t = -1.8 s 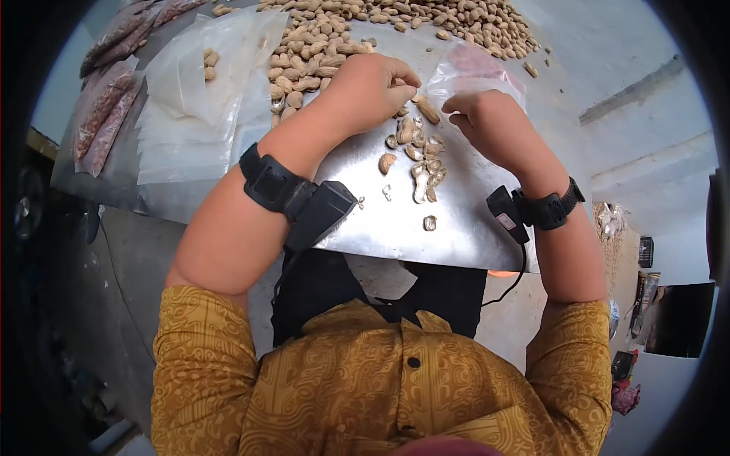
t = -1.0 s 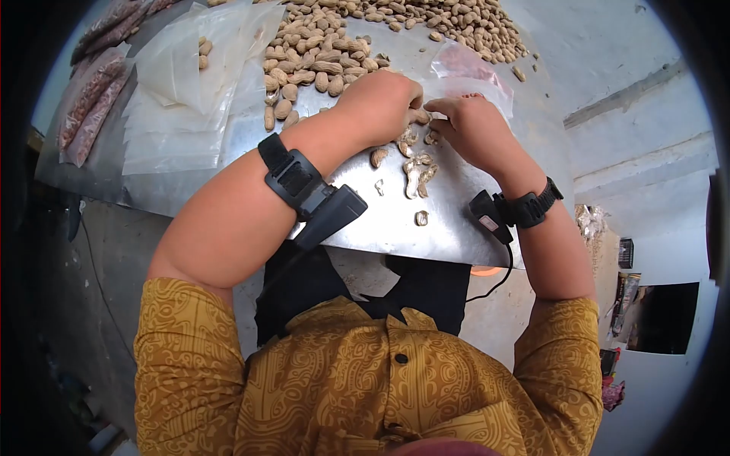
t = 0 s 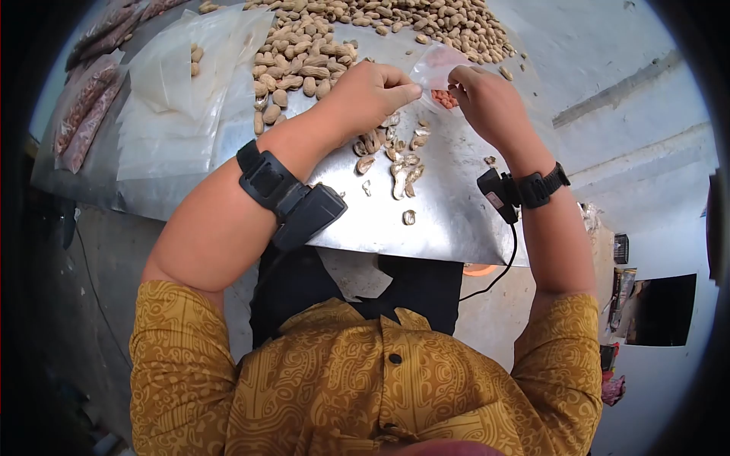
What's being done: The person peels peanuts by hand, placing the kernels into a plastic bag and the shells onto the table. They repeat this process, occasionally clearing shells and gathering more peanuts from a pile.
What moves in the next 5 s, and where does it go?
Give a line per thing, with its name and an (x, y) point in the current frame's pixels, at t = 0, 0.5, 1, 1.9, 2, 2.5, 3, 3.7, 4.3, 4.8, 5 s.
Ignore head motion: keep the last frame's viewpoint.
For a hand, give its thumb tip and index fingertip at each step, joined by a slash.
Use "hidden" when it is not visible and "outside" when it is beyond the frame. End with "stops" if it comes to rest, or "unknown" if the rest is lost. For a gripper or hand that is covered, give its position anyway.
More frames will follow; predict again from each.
clear plastic bag with red kernels: (443, 74) (481, 74) stops
peanut pod: (390, 109) (381, 103) (421, 83) (421, 83) (422, 81) (430, 80) (435, 79) (438, 81) (425, 72) (418, 77) (427, 83)
left hand: (419, 91)/(413, 98) (378, 43)/(418, 70) (398, 51)/(429, 68) (422, 87)/(416, 93) (422, 85)/(414, 93) (427, 75)/(424, 91) (422, 69)/(427, 85) (425, 87)/(436, 73) (423, 83)/(419, 86) (415, 90)/(419, 91) (420, 93)/(425, 93)
right hand: (457, 90)/(459, 81) (408, 96)/(410, 83) (430, 87)/(436, 79) (420, 92)/(411, 75) (422, 92)/(412, 72) (428, 83)/(414, 67) (446, 82)/(430, 66) (442, 83)/(424, 66) (437, 77)/(426, 71) (426, 83)/(411, 71) (435, 83)/(414, 75)

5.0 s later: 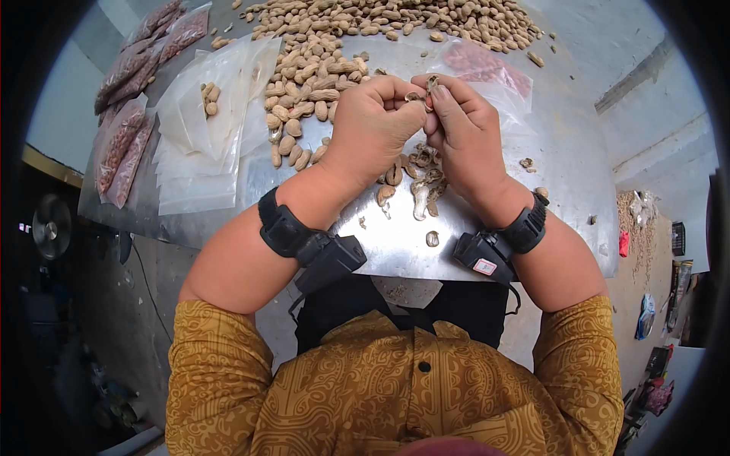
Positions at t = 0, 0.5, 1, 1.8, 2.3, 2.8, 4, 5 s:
clear plastic bag with red kernels: (487, 73) (487, 73) (462, 80) (480, 62) stops
peanut pod: hidden hidden hidden hidden (416, 101) (376, 91) (425, 85) (424, 89)
heap of empty peanut shells: (416, 179) (416, 179) (416, 179) (416, 179) (416, 179) (412, 195) (424, 168) (424, 168)
left hand: (421, 105)/(428, 103) (411, 101)/(419, 86) (413, 131)/(425, 122) (387, 63)/(427, 69) (397, 72)/(413, 62) (365, 68)/(379, 63) (413, 92)/(422, 73) (412, 86)/(422, 81)
right hand: (434, 91)/(411, 86) (445, 91)/(426, 92) (494, 93)/(484, 97) (419, 131)/(410, 112) (439, 106)/(435, 94) (416, 198)/(404, 183) (432, 94)/(428, 79) (427, 102)/(426, 84)

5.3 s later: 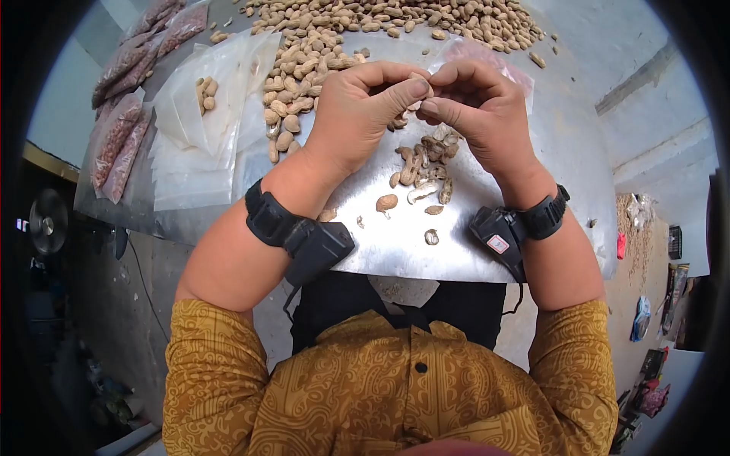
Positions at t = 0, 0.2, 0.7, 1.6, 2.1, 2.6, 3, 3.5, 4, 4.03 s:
clear plastic bag with red kernels: (485, 57) (485, 57) (485, 57) (485, 57) (472, 74) (461, 78) (476, 87) stops
heap of empty peanut shells: (424, 164) (424, 164) (424, 164) (424, 164) (424, 164) (424, 164) (426, 174) (420, 199) (390, 227) (390, 227)
left hand: (420, 87)/(424, 80) (430, 96)/(427, 102) (427, 99)/(425, 104) (418, 93)/(426, 75) (413, 74)/(420, 104) (352, 40)/(375, 45) (299, 32)/(330, 26) (296, 31)/(323, 34) (269, 29)/(284, 29) (267, 29)/(282, 29)
right hand: (430, 97)/(425, 71) (426, 108)/(417, 77) (426, 114)/(416, 87) (439, 81)/(413, 80) (482, 130)/(478, 138) (486, 76)/(473, 69) (384, 127)/(395, 116) (359, 159)/(357, 134) (349, 208)/(344, 190) (338, 223)/(335, 205)

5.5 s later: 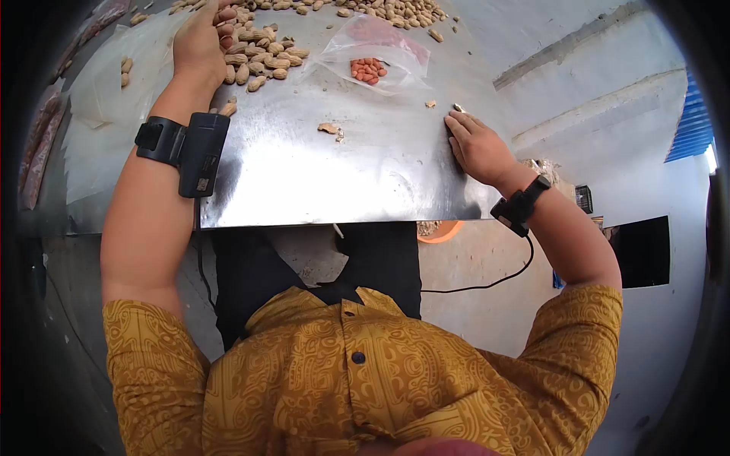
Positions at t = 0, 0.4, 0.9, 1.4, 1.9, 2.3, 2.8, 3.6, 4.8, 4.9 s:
clear plastic bag with red kernels: (374, 55) (374, 55) (374, 55) (374, 55) (374, 55) (374, 55) (374, 55) (374, 55) (392, 38) (403, 4)
left hand: (210, 6)/outside (212, 5)/outside (215, 5)/outside (223, 0)/outside (227, 0)/outside (229, 0)/outside (225, 2)/outside (251, 7)/outside (364, 1)/(358, 4) outside
right hand: (455, 137)/(451, 117) (507, 145)/(504, 132) (532, 144)/(530, 137) (336, 156)/(326, 145) (452, 110)/(440, 103) (523, 148)/(517, 137) (379, 141)/(367, 134) (505, 110)/(500, 95) (453, 36)/(445, 33) outside

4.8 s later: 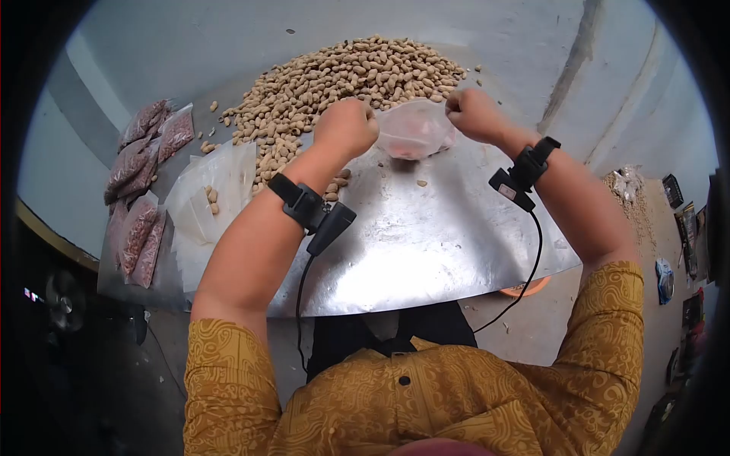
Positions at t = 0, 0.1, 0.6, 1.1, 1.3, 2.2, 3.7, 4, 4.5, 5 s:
clear plastic bag with red kernels: (414, 130) (410, 93) (419, 138) (429, 146) stops
pile of unshelled peanuts: (342, 82) (342, 82) (342, 82) (342, 82) (315, 100) (305, 123) (323, 131) stops
left hand: (366, 122)/(365, 123) (363, 72)/(362, 74) (390, 170)/(378, 157) (241, 159)/(240, 148) (237, 165)/(236, 154) (265, 166)/(259, 157) (308, 194)/(289, 163) (329, 211)/(305, 166) (296, 149)/(308, 149) (310, 160)/(329, 171)
right hand: (456, 114)/(450, 113) (456, 55)/(449, 53) (475, 140)/(473, 134) (395, 85)/(385, 61) (383, 78)/(371, 49) (318, 148)/(287, 132) (369, 237)/(354, 220) (417, 222)/(406, 212) (373, 214)/(369, 209) (347, 191)/(338, 187)

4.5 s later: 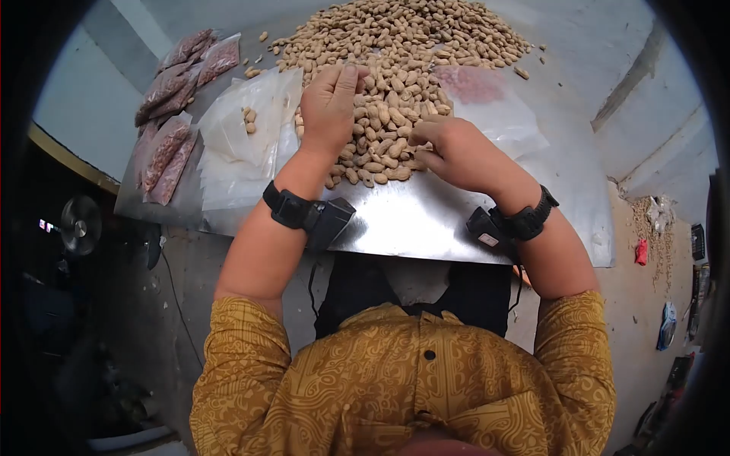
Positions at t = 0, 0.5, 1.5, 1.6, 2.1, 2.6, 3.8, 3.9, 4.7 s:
peanut pod: hidden hidden (430, 115) (425, 115) (429, 134) (429, 136) (439, 124) (441, 121) (431, 167)
left hand: (354, 67)/(366, 72) (367, 81)/(385, 97) (422, 125)/(428, 110) (423, 124)/(428, 110) (429, 128)/(430, 126) (426, 127)/(428, 133) (431, 137)/(438, 124) (432, 140)/(441, 127) (438, 180)/(446, 165)
right hand: (424, 151)/(420, 145) (397, 126)/(388, 121) (441, 110)/(435, 104) (437, 113)/(435, 109) (429, 134)/(418, 116) (430, 138)/(419, 119) (450, 117)/(436, 110) (453, 117)/(439, 110) (454, 158)/(456, 162)

